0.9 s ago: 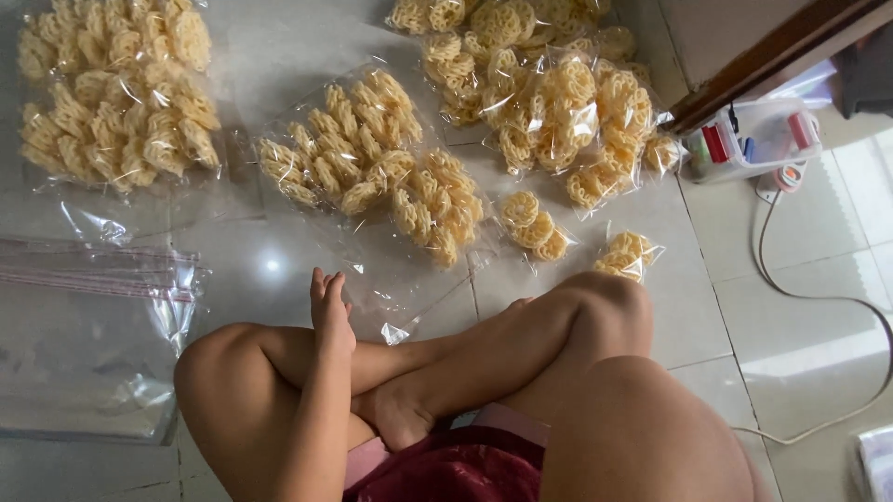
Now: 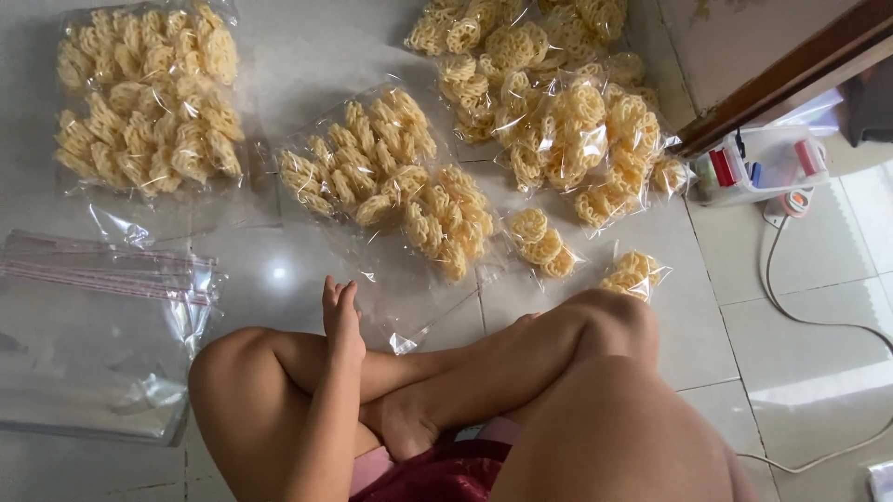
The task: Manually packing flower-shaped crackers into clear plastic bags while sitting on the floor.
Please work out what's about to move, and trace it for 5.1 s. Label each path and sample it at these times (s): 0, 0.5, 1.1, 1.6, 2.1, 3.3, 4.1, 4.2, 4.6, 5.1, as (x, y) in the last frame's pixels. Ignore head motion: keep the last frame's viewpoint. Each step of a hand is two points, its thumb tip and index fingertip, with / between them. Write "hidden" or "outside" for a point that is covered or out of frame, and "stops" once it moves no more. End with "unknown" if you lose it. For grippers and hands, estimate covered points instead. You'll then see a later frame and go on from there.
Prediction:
small clear packet of flower-shaped crackers: (631, 276) (631, 276) (631, 276) (636, 273) (488, 227) (407, 280) (395, 281) stops
left hand: (353, 280)/(328, 280) (350, 289)/(327, 285) (350, 292)/(326, 285) (353, 291)/(327, 283) (360, 299)/(355, 283) (372, 293)/(366, 279) (322, 284)/(344, 272) (321, 288)/(344, 277) (368, 303)/(332, 269) (369, 301)/(363, 276)

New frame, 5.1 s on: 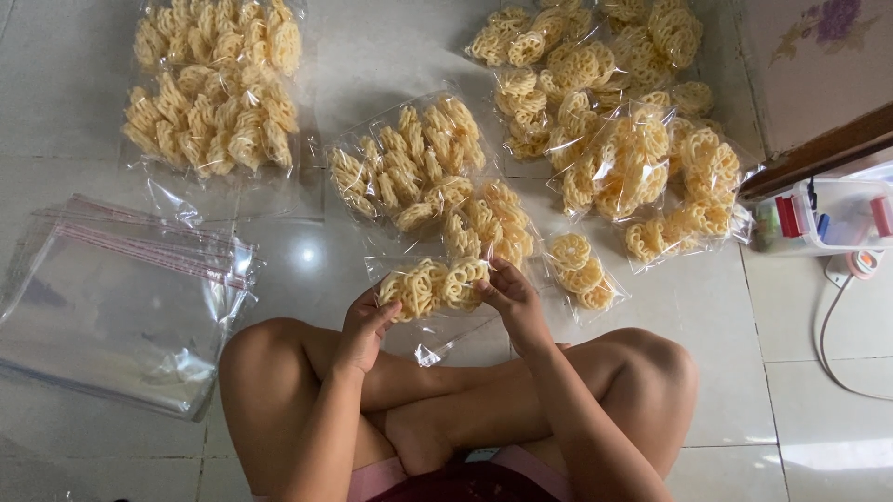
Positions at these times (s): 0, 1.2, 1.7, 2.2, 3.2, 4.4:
small clear packet of flower-shaped crackers: (434, 286) (433, 275) (441, 281) (437, 280) (438, 278) (399, 296)
left hand: (400, 303)/(396, 276) (393, 288)/(379, 270) (388, 286)/(383, 273) (400, 290)/(388, 273) (403, 299)/(373, 265) (361, 288)/(384, 271)
right hand: (480, 283)/(487, 260) (483, 285)/(476, 266) (485, 285)/(506, 248) (475, 294)/(490, 260) (486, 282)/(495, 267) (448, 309)/(445, 291)

